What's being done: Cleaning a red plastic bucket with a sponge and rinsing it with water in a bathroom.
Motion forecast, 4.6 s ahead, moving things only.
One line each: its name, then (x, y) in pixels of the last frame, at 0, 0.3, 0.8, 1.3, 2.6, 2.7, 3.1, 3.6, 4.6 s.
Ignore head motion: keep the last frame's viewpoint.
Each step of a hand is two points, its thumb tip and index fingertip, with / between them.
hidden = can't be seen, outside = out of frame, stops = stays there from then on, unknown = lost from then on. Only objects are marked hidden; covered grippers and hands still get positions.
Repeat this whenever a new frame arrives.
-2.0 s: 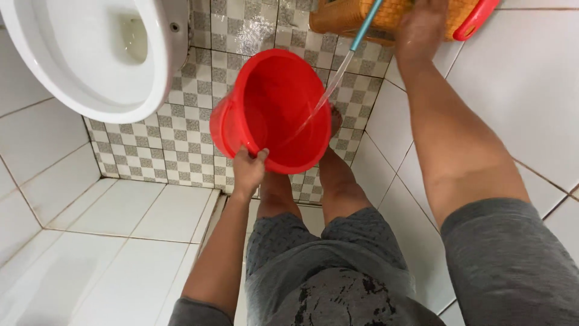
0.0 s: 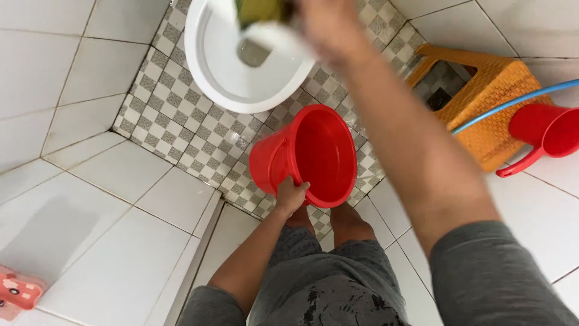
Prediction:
red plastic bucket: (308, 157) (302, 162) (324, 156) (357, 164) (326, 156) (336, 154) (362, 162) (376, 159) (375, 169)
yellow-green sponge: (262, 11) (253, 90) (270, 44) stops
white toilet lid: (262, 32) (256, 52) (253, 41) stops
red water dipper: (547, 131) (547, 131) (547, 131) (542, 191) (395, 64) (375, 46) stops
blue water hose: (511, 103) (511, 103) (511, 103) (511, 103) (511, 103) (511, 103) (501, 167) outside outside
left hand: (308, 182)/(301, 186) (314, 183)/(304, 186) (319, 187)/(310, 190) (334, 176)/(329, 179) (328, 181)/(320, 180) (330, 182)/(321, 182) (344, 180)/(339, 179) (351, 171)/(345, 172) (330, 184)/(329, 175)
right hand: (273, 8)/(268, 3) (262, 79)/(256, 73) (363, 80)/(367, 66) (554, 181)/(551, 181) (331, 41)/(330, 50) (368, 56)/(364, 64) (481, 165)/(479, 153) (446, 192)/(445, 179) (444, 206)/(437, 193)

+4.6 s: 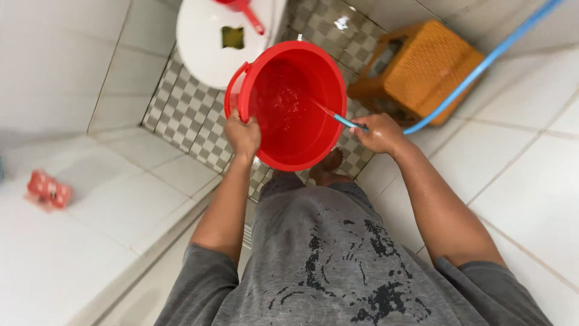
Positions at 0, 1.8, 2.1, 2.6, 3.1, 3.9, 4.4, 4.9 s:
red plastic bucket: (289, 105) hidden outside (100, 12) (345, 52) (486, 76) (557, 55) outside
blue water hose: (461, 86) (366, 33) (365, 29) (423, 39) (524, 90) (572, 177) outside outside
left hand: (250, 118)/(249, 111) (2, 79)/(4, 85) outside (46, 43)/(41, 42) (288, 43)/(292, 26) (461, 25)/(493, 3) outside outside
right hand: (352, 131)/(350, 124) (259, 63)/(266, 57) (259, 61)/(269, 61) (321, 50)/(330, 47) (455, 95)/(465, 89) (505, 144)/(504, 150) (486, 106)/(481, 107) (549, 64)/(566, 46)

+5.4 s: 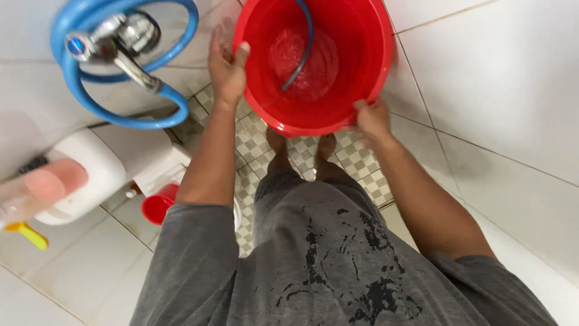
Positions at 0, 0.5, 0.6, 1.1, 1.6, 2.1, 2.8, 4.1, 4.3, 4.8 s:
red plastic bucket: (313, 59) (289, 48) (287, 48) (284, 59) (297, 49) (293, 48) (286, 66) (326, 34) stops
left hand: (246, 45)/(222, 22) (259, 94)/(243, 85) (257, 95)/(249, 85) (238, 79)/(218, 61) (267, 93)/(264, 82) (258, 97)/(240, 87) (267, 99)/(241, 85) (226, 226)/(225, 224) (232, 253)/(234, 252) (259, 272)/(256, 269)
right hand: (356, 97)/(354, 90) (344, 109)/(348, 104) (345, 109)/(348, 104) (360, 93)/(363, 91) (365, 83)/(364, 85) (362, 91)/(366, 84) (356, 94)/(363, 73) (324, 147)/(323, 147) (299, 156)/(297, 154) (267, 187)/(267, 186)

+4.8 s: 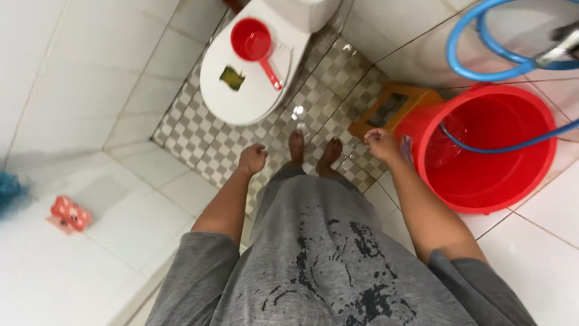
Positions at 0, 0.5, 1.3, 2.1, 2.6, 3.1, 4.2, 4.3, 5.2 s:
grey scrub brush: hidden hidden hidden hidden outside outside (242, 49) (245, 50) (234, 54)
orange bottle with white cap: (558, 143) (558, 143) (558, 143) (558, 143) (558, 143) (558, 143) (239, 42) (235, 41) outside
left hand: (266, 152)/(263, 148) (240, 164)/(237, 162) (216, 66)/(201, 61) (228, 48)/(212, 41) (233, 57)/(217, 50) (230, 58)/(213, 56) (231, 42)/(227, 33) (230, 41)/(226, 32) outside
right hand: (368, 137)/(366, 137) (346, 126)/(346, 127) outside unknown

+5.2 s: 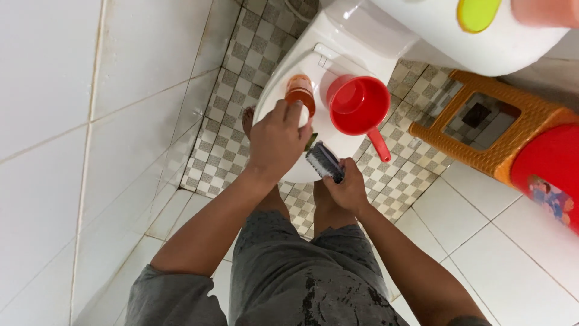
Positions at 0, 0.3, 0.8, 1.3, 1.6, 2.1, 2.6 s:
grey scrub brush: (326, 162) (312, 156) (315, 152) (320, 152) (320, 152) (321, 151) (326, 141)
orange bottle with white cap: (300, 98) (281, 106) (283, 138) stops
left hand: (307, 123)/(296, 103) (292, 135)/(276, 115) (271, 69)/(262, 43) (273, 61)/(262, 53) (272, 62)/(261, 55) (281, 56)/(272, 44) (285, 43)/(283, 39)
right hand: (326, 177)/(338, 166) (313, 170)/(325, 156) (319, 166)/(321, 141) (323, 168)/(330, 140) (322, 168)/(332, 139) (321, 165)/(329, 138) (332, 172)/(343, 161)

